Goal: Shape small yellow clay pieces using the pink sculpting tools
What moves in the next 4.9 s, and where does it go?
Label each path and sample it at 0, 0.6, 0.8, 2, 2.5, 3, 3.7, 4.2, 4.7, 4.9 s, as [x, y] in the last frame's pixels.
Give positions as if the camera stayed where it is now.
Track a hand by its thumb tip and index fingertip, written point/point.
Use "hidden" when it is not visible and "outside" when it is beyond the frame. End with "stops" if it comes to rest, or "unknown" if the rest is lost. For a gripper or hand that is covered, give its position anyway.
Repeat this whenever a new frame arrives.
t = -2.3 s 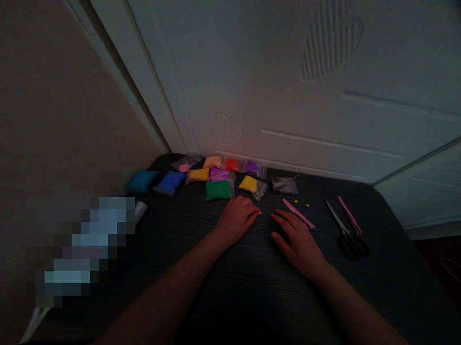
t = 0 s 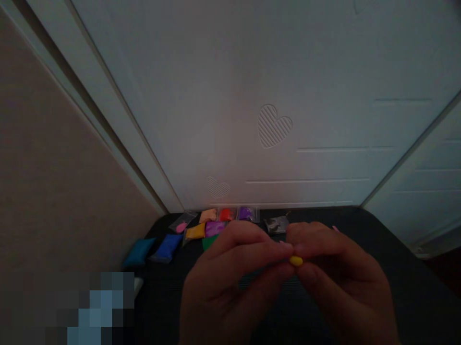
small yellow clay piece: [296, 261] [292, 251] [303, 245] [325, 244] [326, 236] [323, 241] [336, 240] [325, 244] [336, 253] [340, 252]
left hand: [289, 266]/[294, 253] [277, 253]/[290, 247] [273, 248]/[280, 239] [261, 243]/[274, 239] stops
right hand: [297, 273]/[298, 260] [296, 266]/[294, 249] [299, 258]/[307, 248] [324, 252]/[315, 243] [323, 246]/[325, 228] [321, 243]/[316, 234] [338, 238]/[322, 242] [316, 254]/[323, 234] [321, 261]/[341, 255] [332, 262]/[341, 253]

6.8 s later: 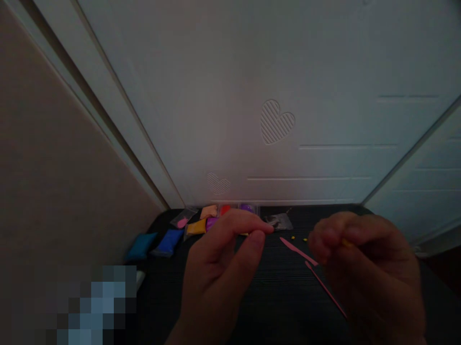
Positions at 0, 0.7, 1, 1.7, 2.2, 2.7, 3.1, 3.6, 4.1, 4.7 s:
small yellow clay piece: [346, 243] [342, 232] [350, 242] [344, 240] [326, 233] [328, 235] [326, 234] stops
left hand: [258, 234]/[273, 231] [259, 231]/[273, 233] [258, 234]/[272, 232] [267, 237]/[264, 238] [267, 237]/[266, 238] [264, 236]/[266, 238] [266, 240]/[267, 239] [274, 245]/[268, 250] [283, 253]/[269, 258] [285, 250]/[269, 264]
right hand: [336, 251]/[354, 240] [341, 238]/[345, 225] [343, 252]/[358, 240] [345, 252]/[341, 237] [323, 244]/[326, 231] [327, 242]/[324, 233] [323, 245]/[325, 234] [326, 244]/[324, 232] [320, 246]/[319, 232] [322, 246]/[321, 232]

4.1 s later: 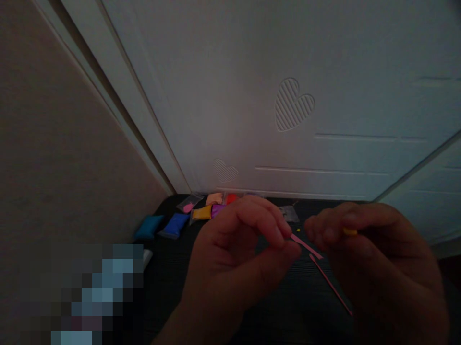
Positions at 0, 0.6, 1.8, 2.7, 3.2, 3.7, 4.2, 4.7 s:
small yellow clay piece: [350, 232] [348, 230] [339, 225] [336, 243] [331, 238] [337, 256] [334, 228] [344, 243]
left hand: [302, 247]/[288, 251] [307, 244]/[288, 257] [288, 235]/[281, 232] [285, 237]/[281, 233] [285, 237]/[280, 236] [287, 236]/[281, 236] [284, 234]/[279, 233] [282, 234]/[281, 232]
right hand: [343, 242]/[345, 226] [345, 242]/[347, 226] [333, 239]/[334, 212] [315, 252]/[331, 241] [320, 242]/[318, 234] [308, 263]/[335, 258] [332, 237]/[335, 209] [336, 251]/[334, 234]

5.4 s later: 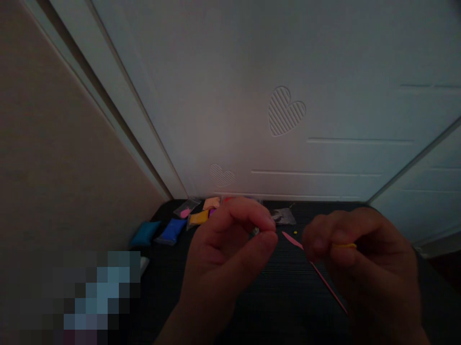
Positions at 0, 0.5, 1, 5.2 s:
small yellow clay piece: [344, 246] [342, 219] [337, 222] [358, 195]
right hand: [332, 251]/[340, 243] [346, 223]/[337, 209] [332, 232]/[344, 206] [355, 200]/[350, 187]

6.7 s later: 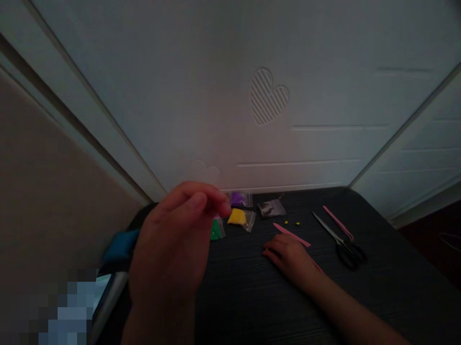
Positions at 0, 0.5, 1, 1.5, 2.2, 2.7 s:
left hand: [201, 199]/[221, 199] [259, 200]/[268, 201] [249, 225]/[253, 215] [254, 236]/[256, 223] [255, 231]/[253, 216] [254, 231]/[252, 216]
right hand: [267, 254]/[263, 249] [275, 254]/[268, 243] [278, 254]/[270, 245] [277, 253]/[268, 247] [276, 259]/[267, 247] [274, 265]/[264, 251]

